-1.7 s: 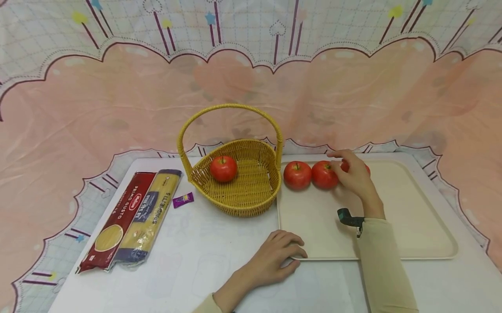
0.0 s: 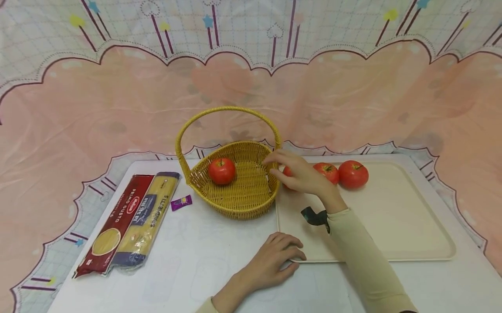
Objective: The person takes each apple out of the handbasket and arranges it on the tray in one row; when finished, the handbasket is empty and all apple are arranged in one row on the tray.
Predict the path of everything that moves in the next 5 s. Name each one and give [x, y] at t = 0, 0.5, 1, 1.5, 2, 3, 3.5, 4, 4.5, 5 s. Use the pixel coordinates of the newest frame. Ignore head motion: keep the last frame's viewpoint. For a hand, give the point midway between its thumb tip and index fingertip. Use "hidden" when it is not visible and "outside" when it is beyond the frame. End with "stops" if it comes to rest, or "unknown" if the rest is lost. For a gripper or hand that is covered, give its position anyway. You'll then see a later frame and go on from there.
red apple: [222, 171] [222, 171] [222, 171] [222, 171] [222, 171] [220, 172] [223, 172] [225, 171] [228, 171] [237, 170]
right hand: [262, 169] [246, 168] [235, 167] [225, 165] [218, 168] [208, 172] unknown

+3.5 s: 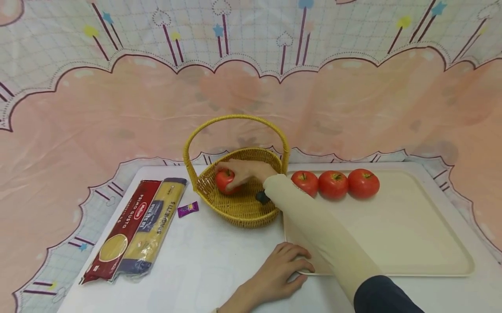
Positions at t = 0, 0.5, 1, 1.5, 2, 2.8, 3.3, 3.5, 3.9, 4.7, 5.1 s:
red apple: [230, 178] [233, 178] [236, 178] [244, 177] [256, 182] [284, 187] [300, 186] [305, 186] [312, 185] [325, 176] [337, 173]

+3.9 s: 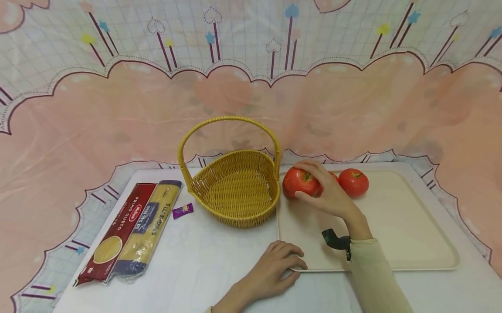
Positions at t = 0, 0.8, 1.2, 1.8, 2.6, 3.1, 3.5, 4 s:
red apple: [301, 183] [314, 175] [326, 172] [342, 168] [362, 166] [372, 167] [377, 168] [381, 171]
right hand: [289, 181] [302, 174] [314, 169] [330, 164] [353, 159] [362, 159] [368, 159] [373, 161]

